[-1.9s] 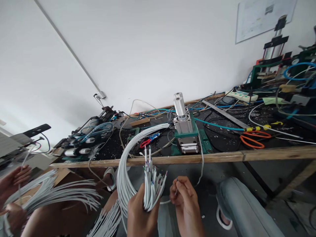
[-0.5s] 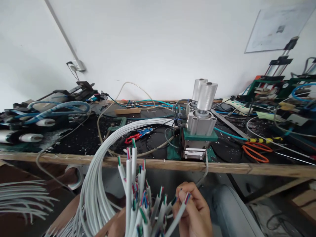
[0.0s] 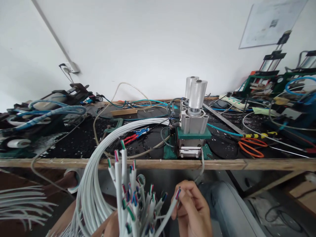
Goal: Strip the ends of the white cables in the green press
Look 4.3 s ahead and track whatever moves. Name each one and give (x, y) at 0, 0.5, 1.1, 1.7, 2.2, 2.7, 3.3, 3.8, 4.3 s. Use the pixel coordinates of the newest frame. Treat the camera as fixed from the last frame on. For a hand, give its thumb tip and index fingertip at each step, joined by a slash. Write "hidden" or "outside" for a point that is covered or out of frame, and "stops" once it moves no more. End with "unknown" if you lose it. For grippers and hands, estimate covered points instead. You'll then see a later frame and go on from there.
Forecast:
bundle of white cables: (90, 184) (94, 178) (96, 180) (100, 177) (105, 173) (105, 172) (107, 171) (113, 170) (115, 173)
right hand: (180, 187)/(178, 194) (184, 181)/(179, 187) (186, 176)/(183, 178) (193, 168)/(192, 176) (196, 164)/(198, 176) (193, 166)/(193, 175) (194, 179)/(182, 174) (203, 176)/(186, 170) (201, 168)/(188, 165)

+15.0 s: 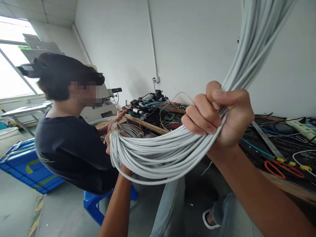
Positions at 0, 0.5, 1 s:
bundle of white cables: (156, 157) (200, 191) (213, 219)
right hand: (215, 86)/(223, 109) (221, 133)/(227, 144) (254, 179)/(266, 194)

